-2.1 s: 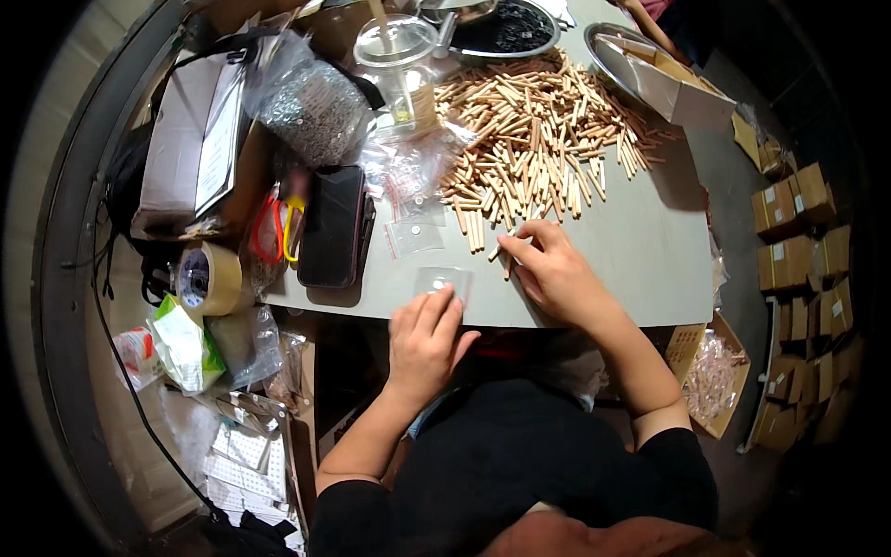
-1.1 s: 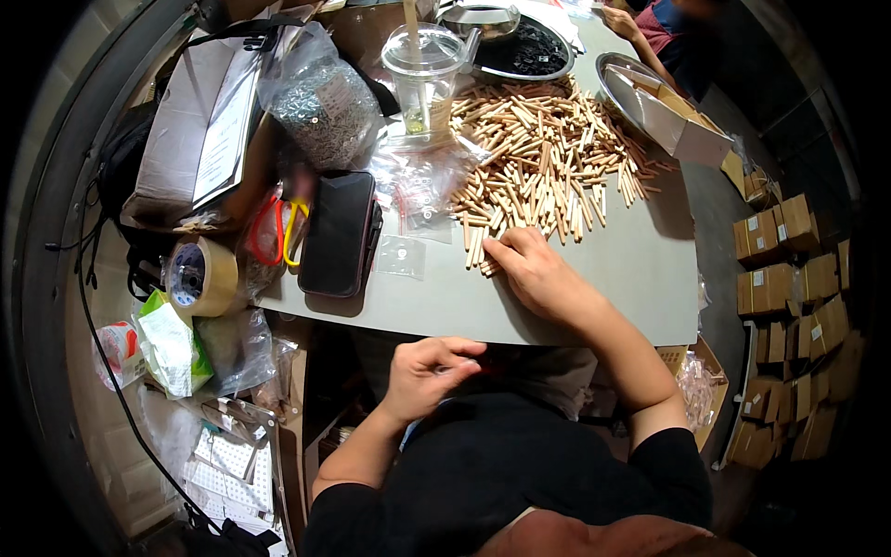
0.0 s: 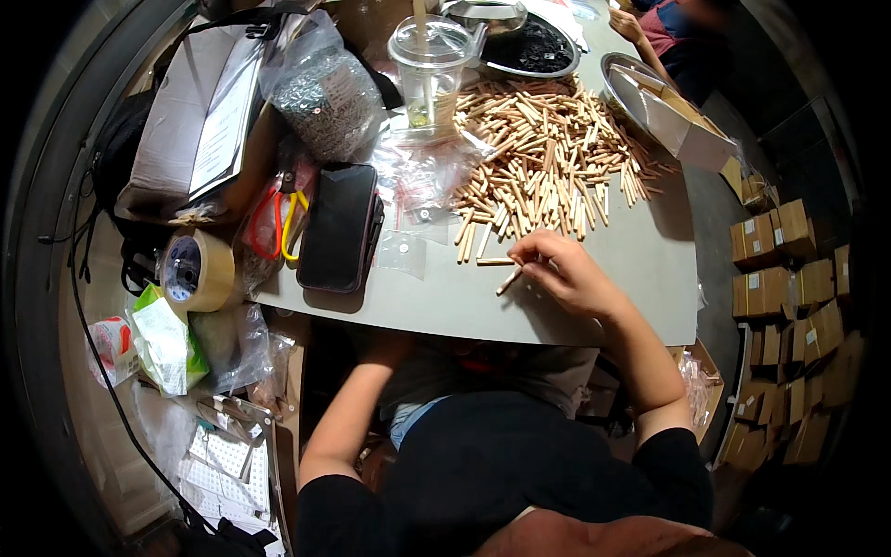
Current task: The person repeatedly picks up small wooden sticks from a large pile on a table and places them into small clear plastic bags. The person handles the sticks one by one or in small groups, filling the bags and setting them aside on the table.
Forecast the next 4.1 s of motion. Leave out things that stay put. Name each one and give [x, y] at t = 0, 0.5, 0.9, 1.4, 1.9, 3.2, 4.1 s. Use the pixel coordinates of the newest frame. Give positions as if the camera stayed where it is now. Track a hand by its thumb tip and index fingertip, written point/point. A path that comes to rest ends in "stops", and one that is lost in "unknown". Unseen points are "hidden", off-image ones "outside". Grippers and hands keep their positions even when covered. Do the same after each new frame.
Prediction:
small clear plastic bag: hidden hidden hidden hidden hidden [474, 392] [483, 353]
reddish wooden stick: [521, 263] [574, 302] [700, 268] hidden hidden hidden hidden
small bunch of wooden sticks: [501, 273] [501, 273] [501, 273] [495, 270] [483, 275] hidden [506, 360]
left hand: [431, 329]/[420, 309] [385, 295]/[372, 277] [382, 293]/[369, 274] [386, 293]/[374, 274] [394, 291]/[383, 270] [496, 371]/[495, 368] [507, 365]/[500, 341]
right hand: [524, 270]/[514, 258] [585, 300]/[560, 283] [696, 285]/[705, 262] [515, 280]/[500, 258] [498, 261]/[483, 233] [495, 359]/[480, 349] [528, 373]/[519, 359]

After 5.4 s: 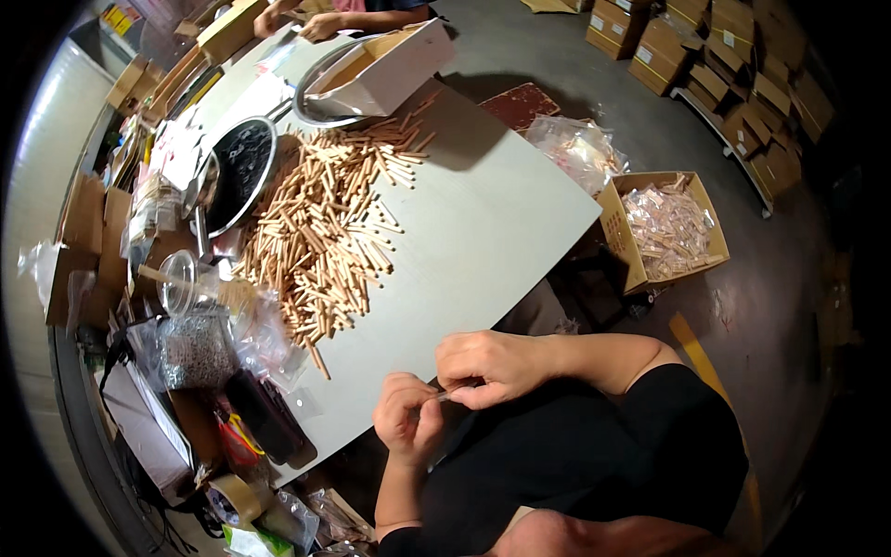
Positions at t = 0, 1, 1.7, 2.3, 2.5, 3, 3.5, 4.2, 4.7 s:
small clear plastic bag: [306, 402] [361, 407] [387, 404] [409, 402] [430, 413] [476, 379] [485, 370] [475, 383] [468, 381]
small bunch of wooden sticks: hidden hidden [450, 294] [458, 290] [459, 291] [458, 312] [469, 337] [476, 380] hidden
left hand: [436, 396]/[429, 395] [397, 415]/[374, 405] [404, 375]/[400, 364] [414, 404]/[413, 406] [446, 415]/[433, 418] [507, 382]/[500, 378] [499, 358]/[501, 357] [510, 389]/[508, 354] [469, 376]/[465, 376]
right hand: [457, 400]/[458, 387] [328, 323]/[289, 286] [449, 325]/[423, 266] [501, 262]/[474, 249] [489, 277]/[465, 275] [469, 312]/[448, 305] [489, 328]/[459, 330] [495, 384]/[481, 381] [484, 376]/[479, 365]

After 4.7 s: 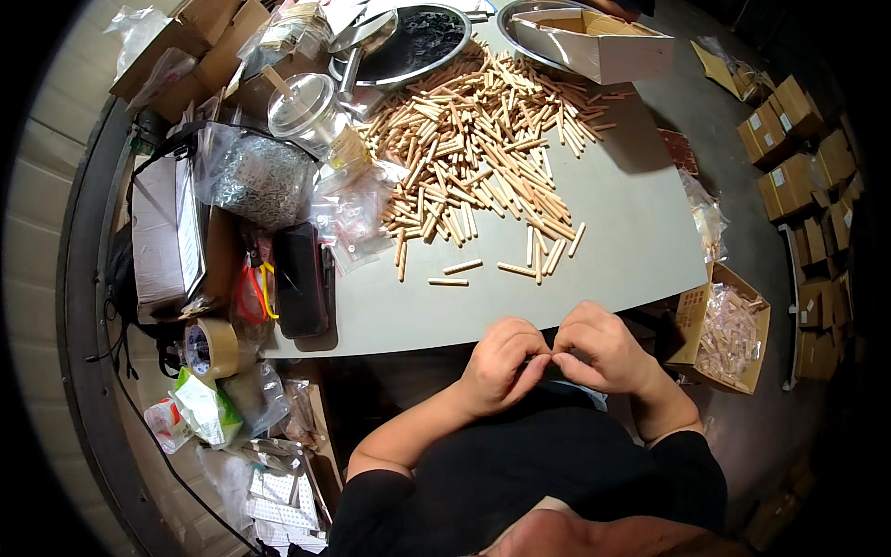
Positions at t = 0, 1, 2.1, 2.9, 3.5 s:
small clear plastic bag: hidden [374, 282] [488, 375] [533, 363] [532, 358]
small bunch of wooden sticks: [551, 256] [551, 256] [543, 296] hidden hidden
left hand: [543, 352]/[543, 350] [408, 343]/[392, 311] [494, 383]/[495, 378] [548, 372]/[557, 353] [525, 356]/[524, 352]
right hand: [557, 359]/[562, 348] [597, 243]/[591, 226] [558, 292]/[545, 277] [546, 368]/[523, 360] [539, 361]/[542, 351]

